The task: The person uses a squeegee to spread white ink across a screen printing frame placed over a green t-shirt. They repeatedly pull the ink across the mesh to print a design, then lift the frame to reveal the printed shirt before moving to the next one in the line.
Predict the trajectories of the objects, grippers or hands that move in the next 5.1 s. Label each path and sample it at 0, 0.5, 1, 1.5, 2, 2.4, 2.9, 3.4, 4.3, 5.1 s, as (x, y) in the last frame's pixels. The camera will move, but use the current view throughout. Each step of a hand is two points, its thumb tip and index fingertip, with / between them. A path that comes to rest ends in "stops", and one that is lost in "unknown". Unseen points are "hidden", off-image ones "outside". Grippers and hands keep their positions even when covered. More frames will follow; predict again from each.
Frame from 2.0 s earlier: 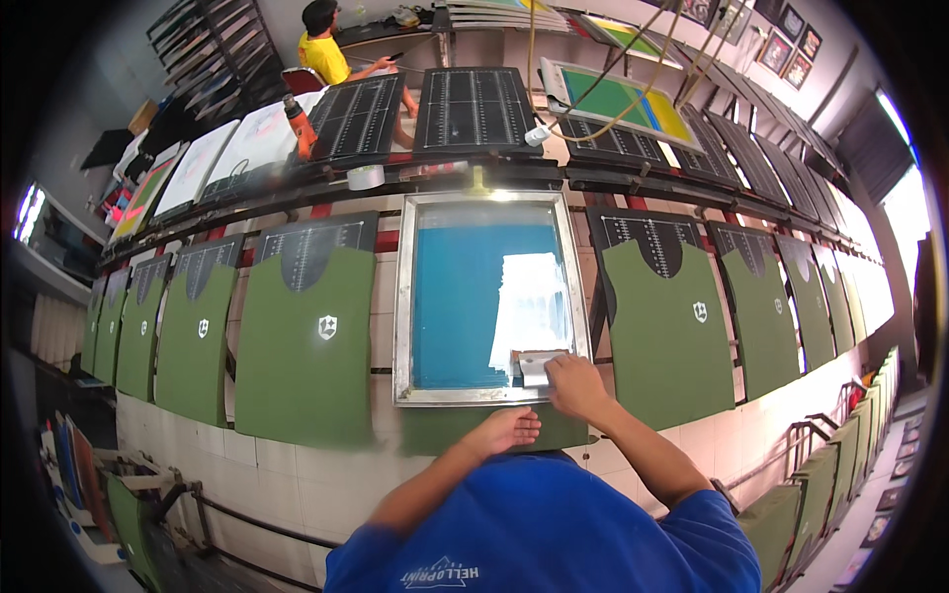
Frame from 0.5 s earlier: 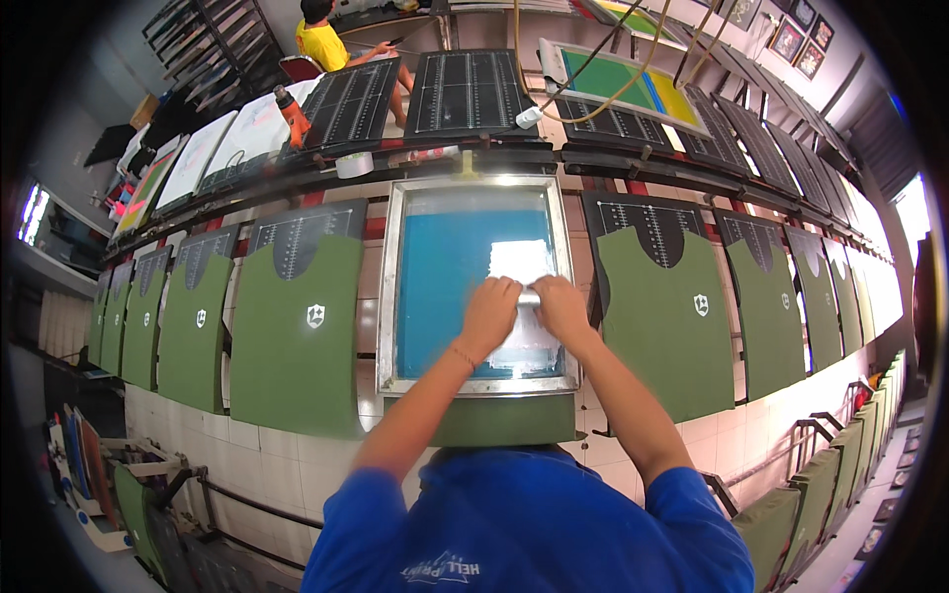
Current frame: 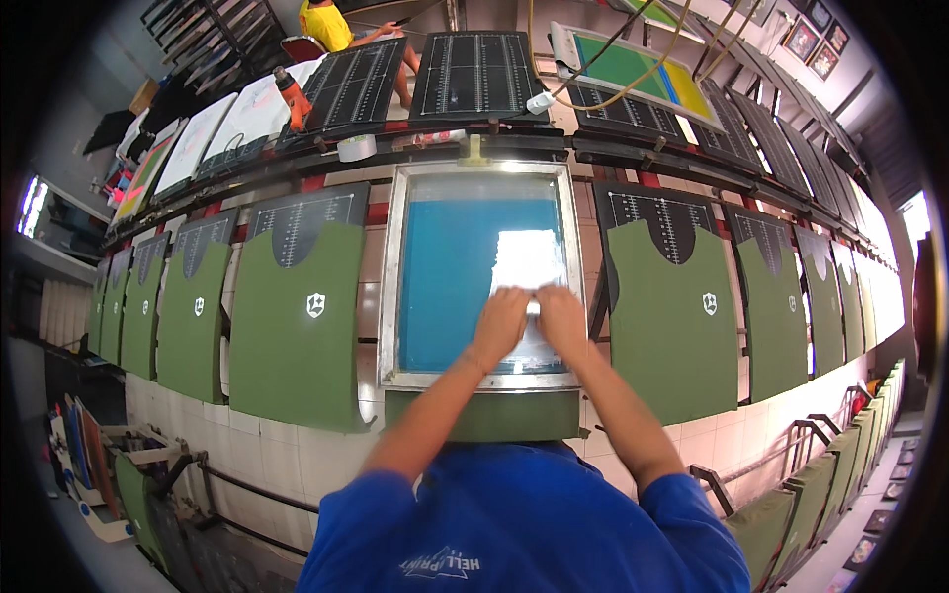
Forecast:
aluminium printing screen with blue mesh: (482, 271) (482, 271) (482, 271) (482, 271) (477, 269) (479, 269) (521, 280) (665, 285) (657, 271) (668, 275)
metal-handled squeegee: (532, 305) (529, 371) (533, 285) (528, 356) (698, 360) stops
left hand: (522, 315)/(531, 301) (519, 386)/(529, 366) (522, 298)/(531, 282) (614, 470)/(642, 436) (619, 303)/(624, 246) (390, 328)/(382, 334) (413, 352)/(418, 362) (581, 345)/(576, 347) (561, 340)/(568, 341) (592, 343)/(583, 338)
right hand: (544, 309)/(536, 299) (542, 380)/(533, 364) (548, 292)/(538, 279) (527, 397)/(527, 372) (582, 343)/(583, 331) (578, 334)/(572, 327) (625, 351)/(619, 346) (733, 346)/(725, 345) (722, 326)/(716, 326) (723, 327)/(722, 324)

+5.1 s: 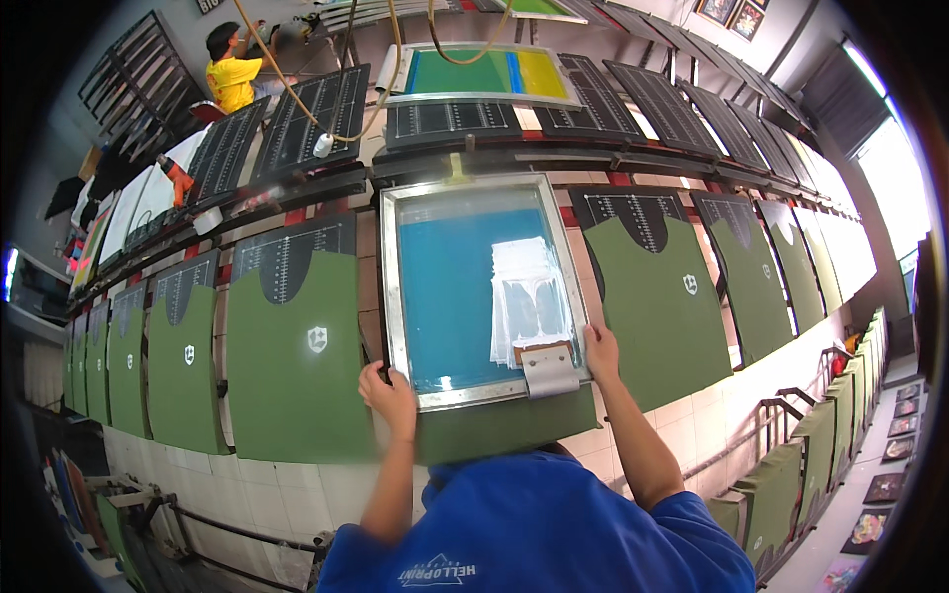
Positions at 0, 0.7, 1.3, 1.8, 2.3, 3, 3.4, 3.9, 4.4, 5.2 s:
aluminium printing screen with blue mesh: (480, 286) (479, 285) (477, 284) (483, 285) (483, 285) (483, 285) (483, 285) (483, 285) (479, 291) (534, 288)
metal-handled squeegee: (547, 369) (539, 348) (529, 323) (528, 310) (537, 375) (536, 383) (522, 278) (526, 361) (682, 338) (682, 338)
left hand: (392, 370)/(385, 365) (530, 387)/(540, 396) (528, 386)/(540, 397) (520, 324)/(527, 306) (533, 390)/(542, 369) (532, 392)/(543, 370) (519, 289)/(527, 271) (532, 394)/(534, 371) (378, 366)/(369, 369) (438, 381)/(439, 390)
right hand: (585, 331)/(588, 326) (562, 358)/(555, 345) (548, 330)/(540, 319) (544, 314)/(536, 304) (556, 377)/(546, 365) (556, 388)/(545, 372) (543, 285)/(533, 276) (553, 388)/(541, 363) (580, 342)/(571, 344) (633, 336)/(629, 354)

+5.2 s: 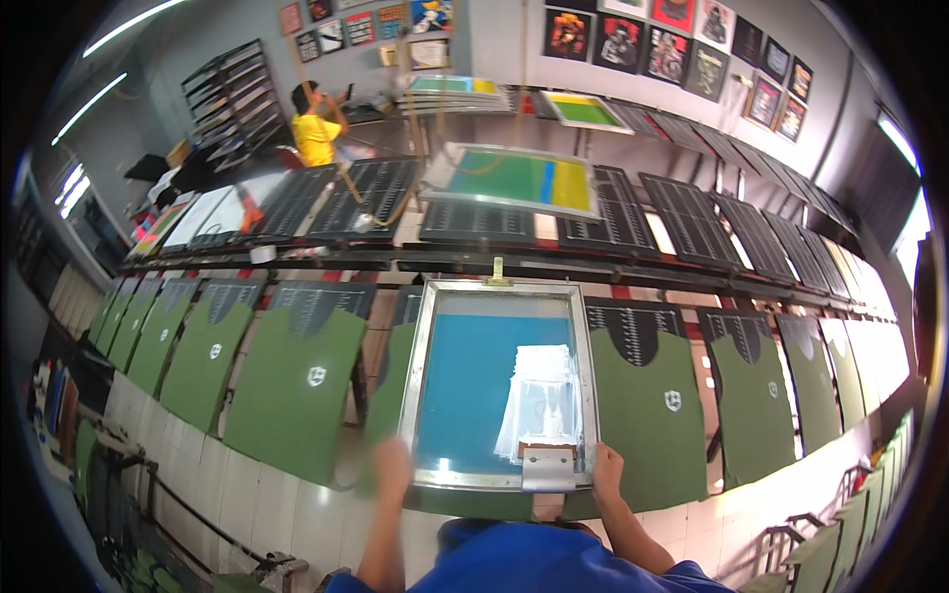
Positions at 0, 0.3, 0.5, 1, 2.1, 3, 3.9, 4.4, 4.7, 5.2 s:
aluminium printing screen with blue mesh: (501, 380) (615, 386) (636, 382) (635, 373) (622, 379) (620, 377) (633, 377) stops
metal-handled squeegee: (549, 467) (549, 467) (549, 467) (549, 467) (549, 467) (661, 369) (666, 382) (668, 435) (671, 381) (670, 432)
left hand: (400, 437)/(402, 447) (513, 450)/(513, 464) (544, 442)/(542, 456) (548, 430)/(545, 450) (534, 436)/(525, 438) (646, 466)/(651, 477) (657, 390)/(663, 381) (659, 444)/(669, 428) (659, 389)/(668, 376) (657, 445)/(669, 427)
right hand: (600, 445)/(593, 461) (692, 446)/(684, 458) (704, 435)/(699, 448) (700, 421)/(691, 429) (687, 429)/(685, 429) (674, 376)/(670, 370) (671, 385)/(666, 382) (671, 441)/(666, 432) (674, 384)/(667, 380) (675, 439)/(670, 428)

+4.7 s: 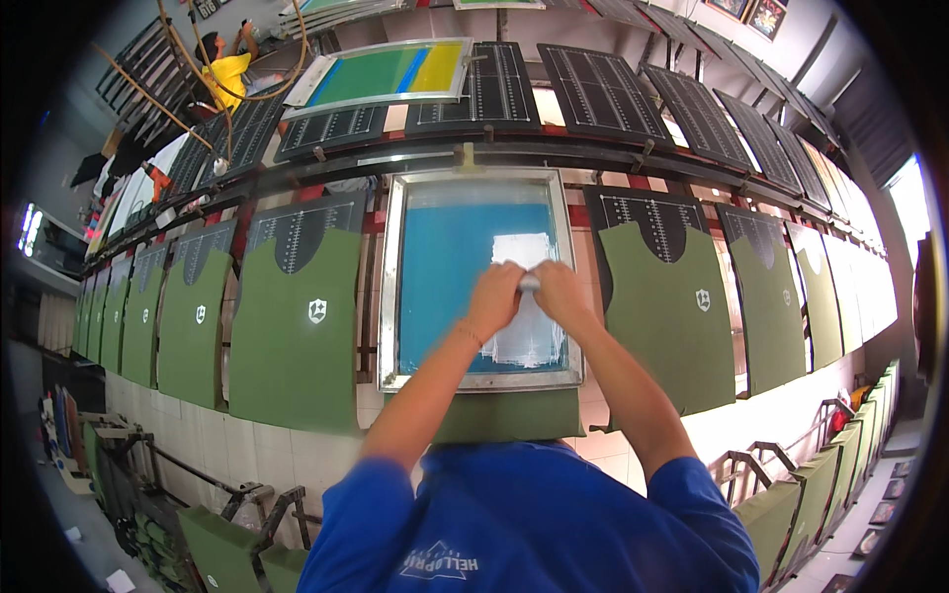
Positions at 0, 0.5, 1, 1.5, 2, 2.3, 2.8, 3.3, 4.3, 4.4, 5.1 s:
aluminium printing screen with blue mesh: (479, 276) (479, 276) (479, 276) (479, 276) (483, 272) (512, 279) (662, 278) stops
metal-handled squeegee: (528, 282) (529, 350) (528, 325) (525, 368) (702, 356) (702, 356) (702, 356) (702, 356) (702, 356) (702, 356) (695, 326)
left hand: (514, 292)/(524, 276) (512, 365)/(526, 343) (515, 336)/(527, 319) (438, 346)/(421, 330) (384, 325)/(376, 334) (400, 348)/(402, 354) (571, 334)/(574, 349) (571, 332)/(565, 340) (554, 346)/(557, 345) (556, 344)/(558, 344) (680, 370)/(686, 380)
right hand: (542, 286)/(533, 280) (542, 358)/(532, 343) (541, 329)/(534, 321) (536, 380)/(539, 357) (574, 341)/(569, 335) (617, 345)/(606, 348) (725, 334)/(719, 343) (724, 324)/(718, 331) (713, 328)/(705, 330) stops

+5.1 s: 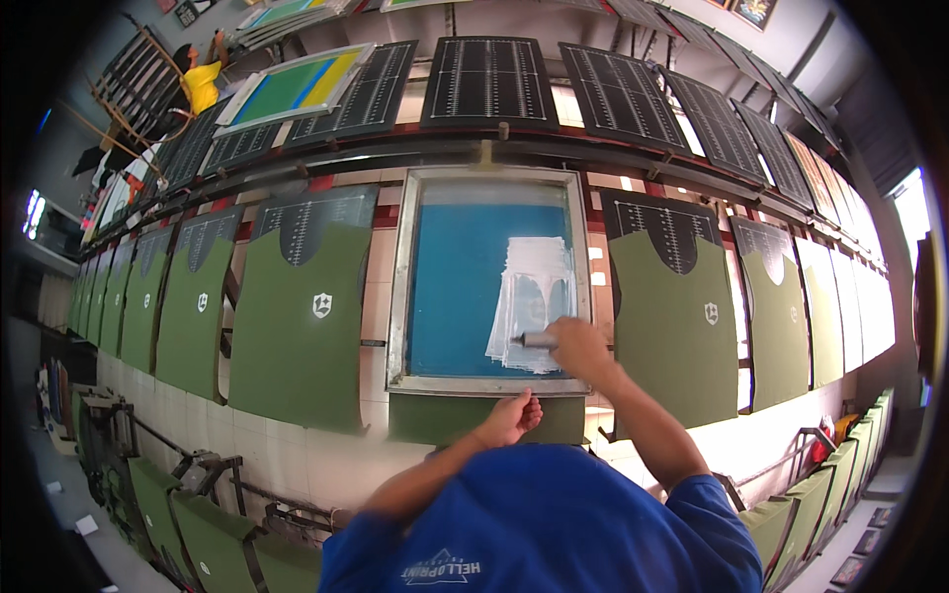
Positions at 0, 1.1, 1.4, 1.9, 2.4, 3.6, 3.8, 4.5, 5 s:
aluminium printing screen with blue mesh: (491, 277) (496, 277) (496, 277) (496, 277) (496, 277) (489, 269) (483, 267) (656, 289) (683, 285)
metal-handled squeegee: (540, 339) (543, 288) (539, 330) (538, 275) (533, 348) (680, 373) stops
left hand: (527, 389)/(532, 403) (524, 302)/(530, 290) (526, 341)/(536, 328) (530, 291)/(537, 281) (521, 357)/(535, 339) (380, 325)/(374, 330) (374, 322)/(381, 332) (547, 351)/(546, 354) (594, 340)/(587, 342)
right hand: (557, 347)/(553, 339) (552, 296)/(546, 293) (555, 340)/(546, 328) (553, 289)/(546, 284) (547, 352)/(540, 344) (569, 348)/(573, 341) (565, 341)/(561, 340) (716, 359)/(709, 368) (732, 339)/(725, 346)

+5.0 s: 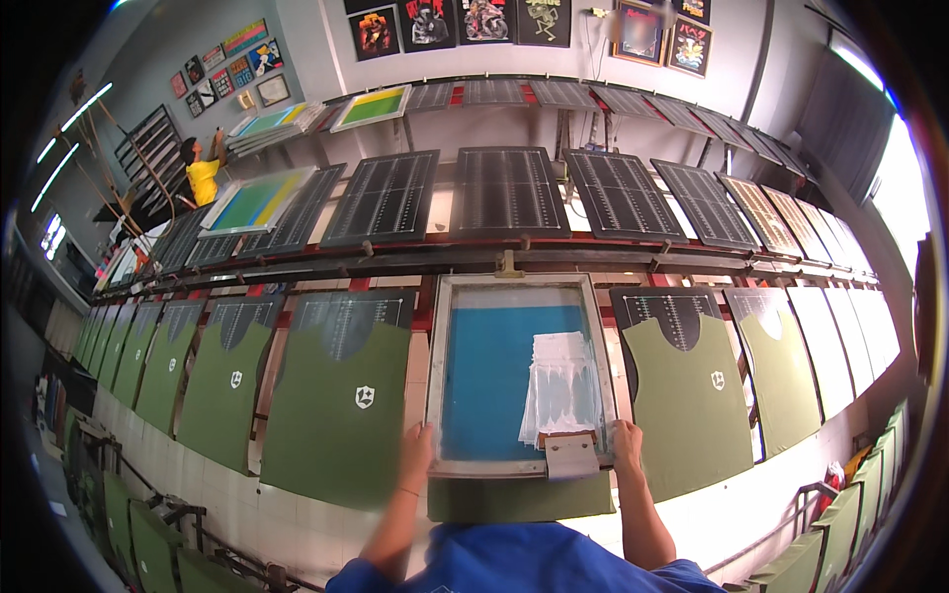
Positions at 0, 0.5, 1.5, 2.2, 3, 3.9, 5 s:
metal-handled squeegee: (571, 454) (571, 454) (571, 454) (561, 438) (565, 445) (565, 459) (564, 368)
left hand: (428, 427)/(431, 429) (419, 432)/(424, 425) (414, 435)/(421, 435) (554, 477)/(561, 488) (556, 479)/(557, 494) (557, 466)/(564, 450) (556, 380)/(564, 368)
right hand: (616, 422)/(610, 431) (617, 418)/(609, 426) (611, 416)/(607, 428) (579, 450)/(575, 437) (578, 455)/(572, 440) (577, 458)/(571, 449) (577, 376)/(570, 371)

